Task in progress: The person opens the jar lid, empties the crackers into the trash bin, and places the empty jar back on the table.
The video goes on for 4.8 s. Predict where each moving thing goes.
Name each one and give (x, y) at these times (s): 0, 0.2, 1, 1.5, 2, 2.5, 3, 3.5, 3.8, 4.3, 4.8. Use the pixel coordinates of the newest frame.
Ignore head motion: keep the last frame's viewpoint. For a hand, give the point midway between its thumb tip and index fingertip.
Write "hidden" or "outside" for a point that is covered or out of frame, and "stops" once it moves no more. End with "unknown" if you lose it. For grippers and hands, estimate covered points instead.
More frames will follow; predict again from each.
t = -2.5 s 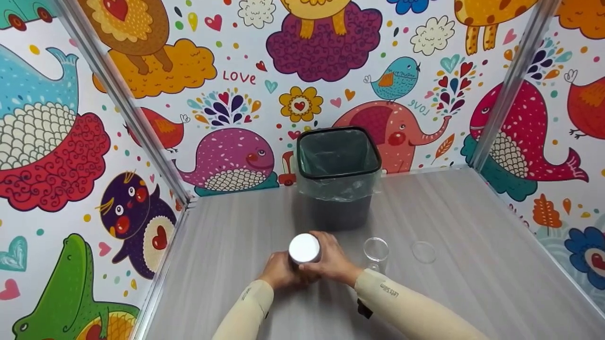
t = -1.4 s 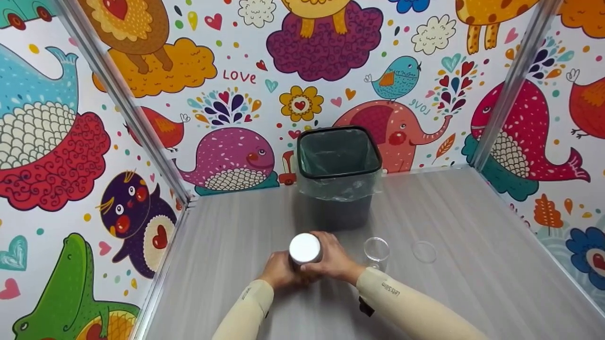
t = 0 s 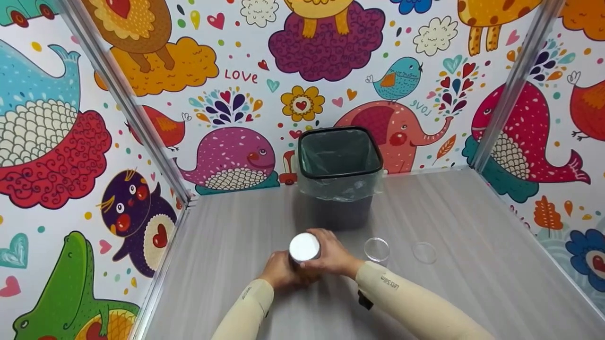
round silver jar lid: (304, 246) (303, 247) (316, 243) (329, 246) (334, 245) (335, 246) (334, 252) (334, 259) stops
right hand: (304, 253) (304, 253) (315, 248) (328, 252) (333, 251) (336, 252) (337, 259) (337, 265) (338, 266) (335, 260) (325, 235)

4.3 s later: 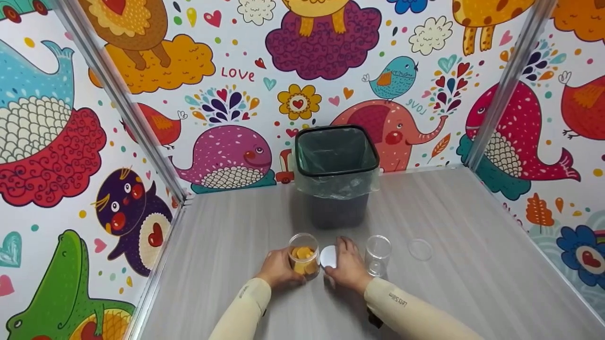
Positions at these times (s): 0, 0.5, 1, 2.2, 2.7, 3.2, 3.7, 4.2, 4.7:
wide clear plastic jar: (303, 256) (304, 256) (304, 255) (306, 254) (303, 252) (274, 229) (268, 200) (277, 166) (295, 154)
bunch of yellow crackers: (303, 260) (304, 260) (303, 260) (304, 259) (301, 258) (274, 236) (266, 205) (268, 170) (288, 155)
left hand: (303, 272) (302, 271) (302, 272) (305, 269) (300, 265) (275, 245) (267, 213) (266, 176) (279, 157)
right hand: (332, 257) (322, 232) (364, 163) stops

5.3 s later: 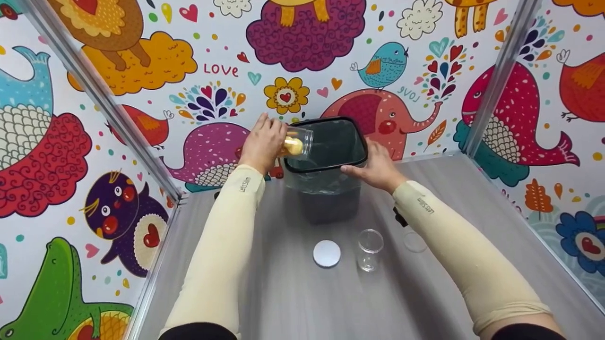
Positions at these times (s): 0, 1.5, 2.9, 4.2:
wide clear plastic jar: (292, 142) (293, 136) (276, 243) (288, 251)
left hand: (276, 139) (276, 134) (279, 254) (289, 265)

